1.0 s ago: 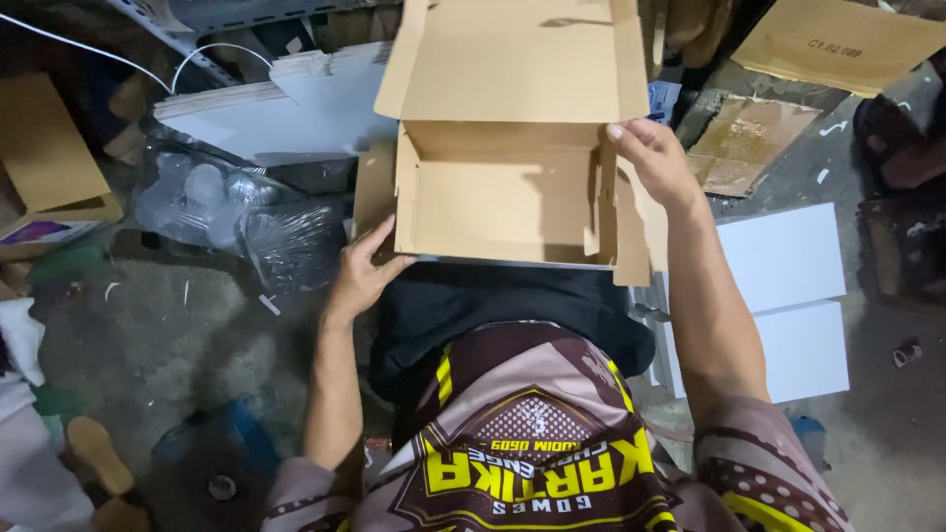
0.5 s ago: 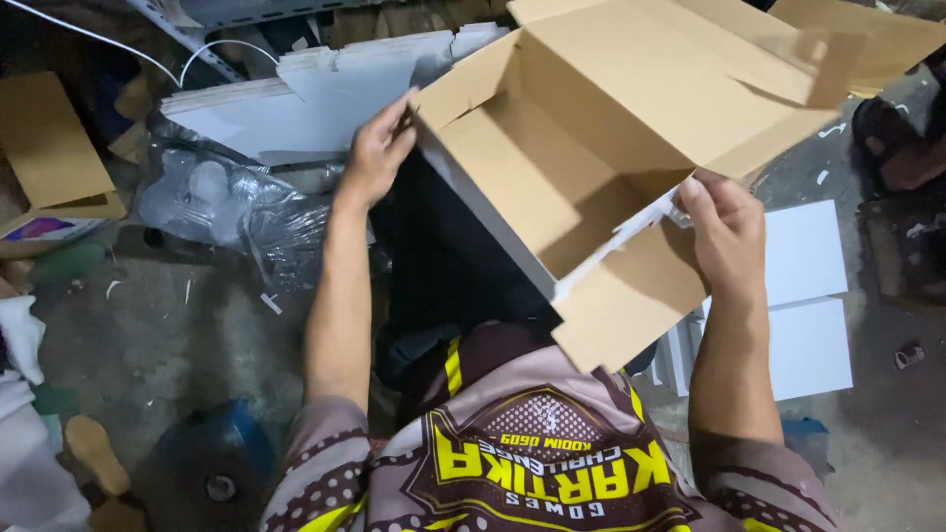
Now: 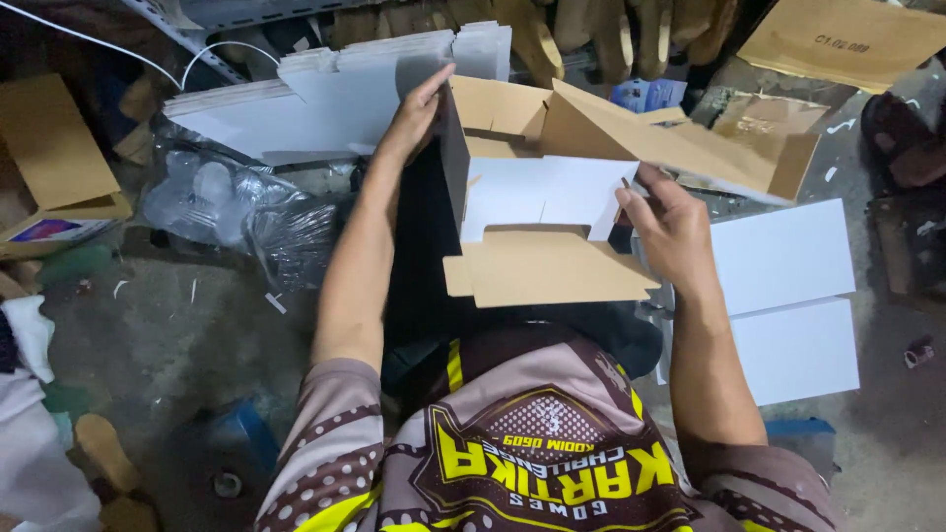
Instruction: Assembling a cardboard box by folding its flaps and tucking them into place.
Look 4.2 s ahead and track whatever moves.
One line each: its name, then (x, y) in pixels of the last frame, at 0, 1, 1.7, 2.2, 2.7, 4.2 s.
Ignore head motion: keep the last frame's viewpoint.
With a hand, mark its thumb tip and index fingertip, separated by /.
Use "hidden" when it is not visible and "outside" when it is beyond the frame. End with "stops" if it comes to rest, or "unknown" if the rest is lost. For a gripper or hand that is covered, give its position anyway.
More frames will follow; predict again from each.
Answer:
white and brown cardboard box: (550, 170) (533, 171) (541, 164) (548, 157) (525, 164) (498, 163)
left hand: (442, 92)/(449, 64) (511, 151)/(515, 145) (512, 134)/(511, 161) (520, 146)/(517, 159) (513, 148)/(511, 162) (416, 183)/(409, 167)
right hand: (624, 194)/(627, 168) (588, 294)/(620, 252) (576, 174)/(606, 156) (581, 152)/(609, 146) (535, 151)/(532, 117) (471, 155)/(485, 135)

